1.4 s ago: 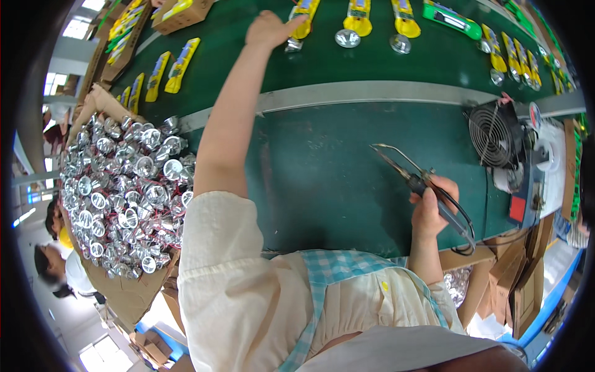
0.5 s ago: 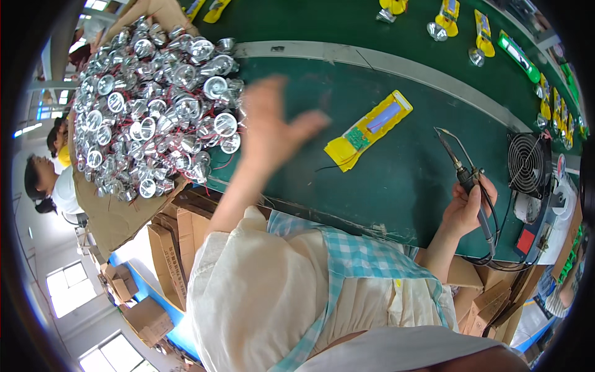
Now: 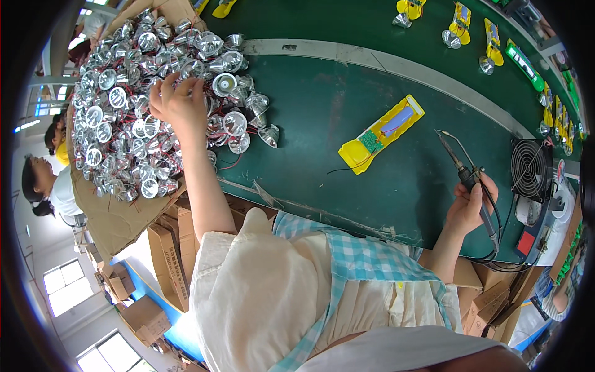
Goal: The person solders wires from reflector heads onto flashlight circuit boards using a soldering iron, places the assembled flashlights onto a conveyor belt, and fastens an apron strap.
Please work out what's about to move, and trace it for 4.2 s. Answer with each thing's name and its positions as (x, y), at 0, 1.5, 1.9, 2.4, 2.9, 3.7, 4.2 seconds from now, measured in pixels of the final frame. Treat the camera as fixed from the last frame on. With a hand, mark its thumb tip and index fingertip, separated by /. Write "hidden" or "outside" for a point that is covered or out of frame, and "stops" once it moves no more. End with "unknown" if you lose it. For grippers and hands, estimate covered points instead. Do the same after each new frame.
soldering iron with solder feeder: (470, 180) (419, 182) (415, 181) (424, 182) (430, 188) (419, 187) (417, 187)
silver reflector head: hidden hidden hidden hidden (336, 156) (347, 161) (349, 161)
left hand: (202, 82)/(197, 81) (357, 152)/(356, 148) (356, 151)/(356, 148) (356, 151)/(356, 149) (341, 161)/(347, 149) (356, 157)/(357, 154) (357, 156)/(358, 154)
right hand: (481, 186)/(485, 174) (426, 186)/(433, 174) (420, 187)/(430, 175) (431, 189)/(440, 177) (439, 194)/(447, 182) (425, 194)/(434, 182) (422, 194)/(432, 181)

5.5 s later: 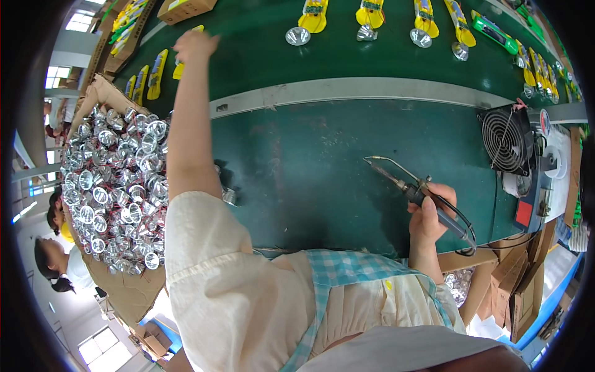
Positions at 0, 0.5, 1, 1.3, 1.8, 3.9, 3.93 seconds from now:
soldering iron with solder feeder: (416, 195) (419, 191) (415, 191) (410, 191) (408, 195) (368, 203) (368, 203)
yellow flashlight body: (182, 61) (286, 121) (322, 165) stops
silver reflector head: hidden hidden (194, 165) (216, 161) (257, 154) (279, 212) (279, 212)
left hand: (228, 39)/(201, 35) (276, 147)/(259, 127) (205, 166)/(200, 155) (236, 162)/(240, 154) (256, 152)/(237, 143) (291, 200)/(288, 190) (288, 202)/(285, 190)
right hand: (429, 200)/(434, 186) (433, 197)/(438, 181) (427, 194)/(431, 179) (425, 193)/(428, 179) (423, 200)/(428, 183) (377, 208)/(383, 193) (377, 208)/(383, 192)

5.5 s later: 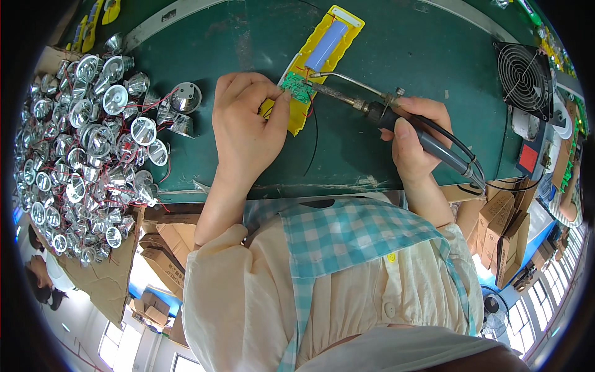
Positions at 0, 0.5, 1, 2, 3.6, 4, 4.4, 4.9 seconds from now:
soldering iron with solder feeder: (383, 116) (420, 114) (445, 110) (444, 109) (388, 120) (388, 118) (384, 120) (373, 114)
yellow flashlight body: (313, 68) (308, 27) hidden hidden hidden hidden hidden hidden
silver reflector head: hidden (280, 124) outside stops
silver reflector head: hidden hidden hidden (140, 128) (285, 144) (282, 145) (276, 146) hidden
left hand: (281, 97)/(278, 98) (295, 71)/(264, 55) outside (176, 103)/(142, 108) (287, 107)/(284, 104) (287, 130)/(281, 110) (284, 122)/(279, 112) (285, 96)/(282, 95)
right hand: (397, 124)/(406, 104) (438, 124)/(446, 106) (454, 118)/(460, 104) (462, 116)/(465, 99) (398, 128)/(406, 109) (402, 127)/(410, 107) (398, 127)/(406, 107) (383, 124)/(393, 103)

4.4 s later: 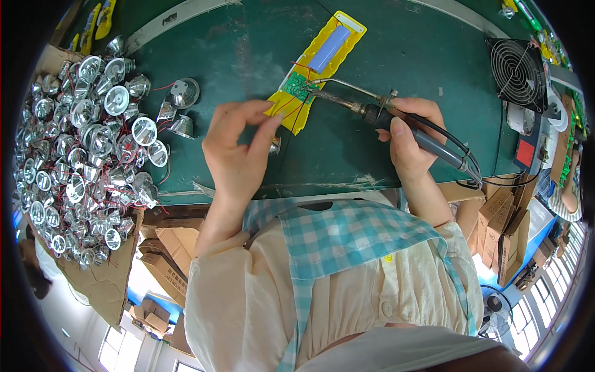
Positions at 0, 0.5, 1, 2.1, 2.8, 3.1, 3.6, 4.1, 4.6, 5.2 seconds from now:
soldering iron with solder feeder: (379, 117) (369, 112) (376, 116) (430, 110) (430, 103) (428, 105) (393, 116) (379, 119) (383, 117) (388, 115)
yellow flashlight body: (105, 18) (105, 18) (105, 18) (105, 18) (317, 63) (319, 68) stops
silver reflector head: (274, 145) hidden hidden outside hidden hidden hidden hidden hidden hidden
silver reflector head: (184, 93) (184, 93) (184, 93) (184, 93) (184, 93) (184, 93) (224, 97) (272, 124) (272, 124) (280, 137)
left hand: (282, 121)/(277, 111) (283, 97)/(280, 95) unknown
right hand: (393, 123)/(401, 104) (379, 121)/(388, 100) (390, 123)/(397, 103) (443, 117)/(447, 103) (452, 111)/(454, 94) (447, 115)/(453, 99) (408, 122)/(417, 106) (391, 126)/(399, 107) (394, 125)/(403, 106) (402, 123)/(409, 104)

